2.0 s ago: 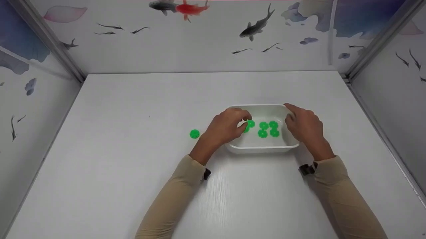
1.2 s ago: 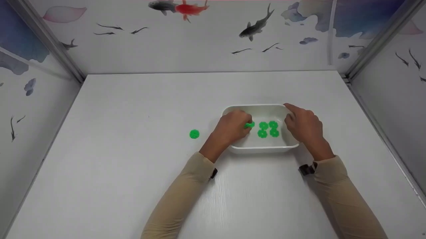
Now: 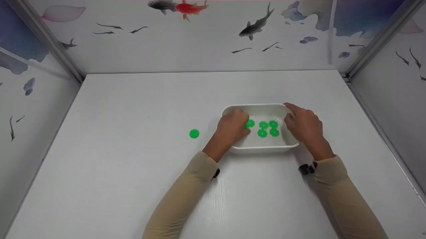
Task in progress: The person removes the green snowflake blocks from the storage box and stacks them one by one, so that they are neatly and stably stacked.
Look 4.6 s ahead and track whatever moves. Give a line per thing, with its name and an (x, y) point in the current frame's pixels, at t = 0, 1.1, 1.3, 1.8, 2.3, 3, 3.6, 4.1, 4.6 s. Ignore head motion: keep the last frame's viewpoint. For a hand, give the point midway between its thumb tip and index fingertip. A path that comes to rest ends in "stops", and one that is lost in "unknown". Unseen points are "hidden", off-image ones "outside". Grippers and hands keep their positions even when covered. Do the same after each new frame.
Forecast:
left hand: (248, 128) (249, 127) (249, 127) (247, 128) (247, 128) (247, 127) (251, 125) (253, 121) (255, 118)

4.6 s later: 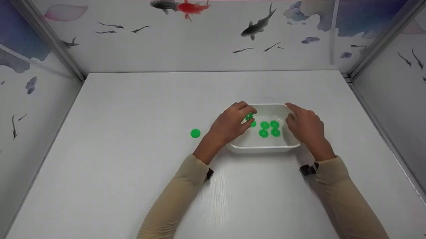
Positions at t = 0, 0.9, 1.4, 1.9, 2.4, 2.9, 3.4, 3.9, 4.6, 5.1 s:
green snowflake block: (249, 117) (241, 115) (236, 117) (230, 120) (225, 118) (217, 119) (209, 118) (203, 119) (195, 127) (195, 130)
left hand: (257, 118) (249, 117) (244, 119) (238, 122) (232, 121) (225, 121) (217, 119) (212, 122) (205, 130) (203, 132)

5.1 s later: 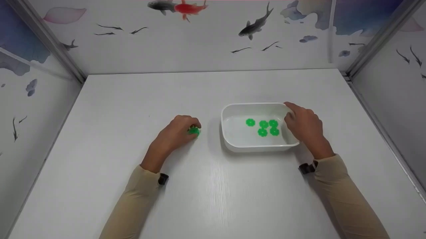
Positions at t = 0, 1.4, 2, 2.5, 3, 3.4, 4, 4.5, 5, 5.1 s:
left hand: (202, 132) (203, 133) (203, 133) (203, 133) (202, 134) (204, 127) (213, 117) (222, 123) (233, 127) (235, 128)

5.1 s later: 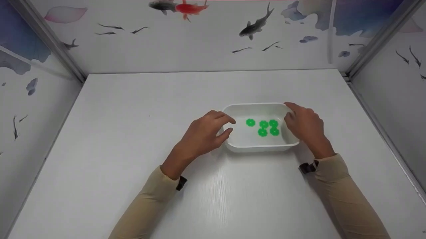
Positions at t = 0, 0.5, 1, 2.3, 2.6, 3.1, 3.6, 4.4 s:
left hand: (235, 128) (244, 129) (253, 126) (257, 123) (257, 124) (255, 126) stops

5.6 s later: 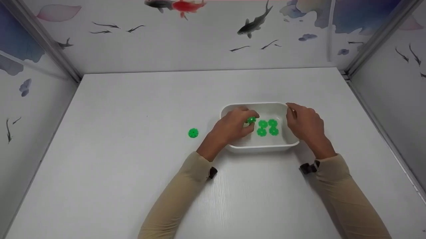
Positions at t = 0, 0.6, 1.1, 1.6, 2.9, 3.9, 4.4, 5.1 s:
green snowflake block: (251, 119) (252, 117) (252, 120) (242, 120) (219, 123) (197, 127) (194, 131) (193, 131)
left hand: (258, 122) (261, 120) (261, 123) (250, 123) (225, 125) (205, 130) (202, 133) (201, 135)

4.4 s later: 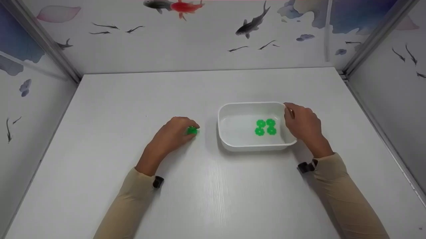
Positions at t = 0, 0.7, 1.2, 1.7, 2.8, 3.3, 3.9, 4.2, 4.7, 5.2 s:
left hand: (200, 133) (200, 134) (201, 134) (200, 134) (200, 134) (201, 133) (211, 121) (213, 118) (217, 117) (223, 120)

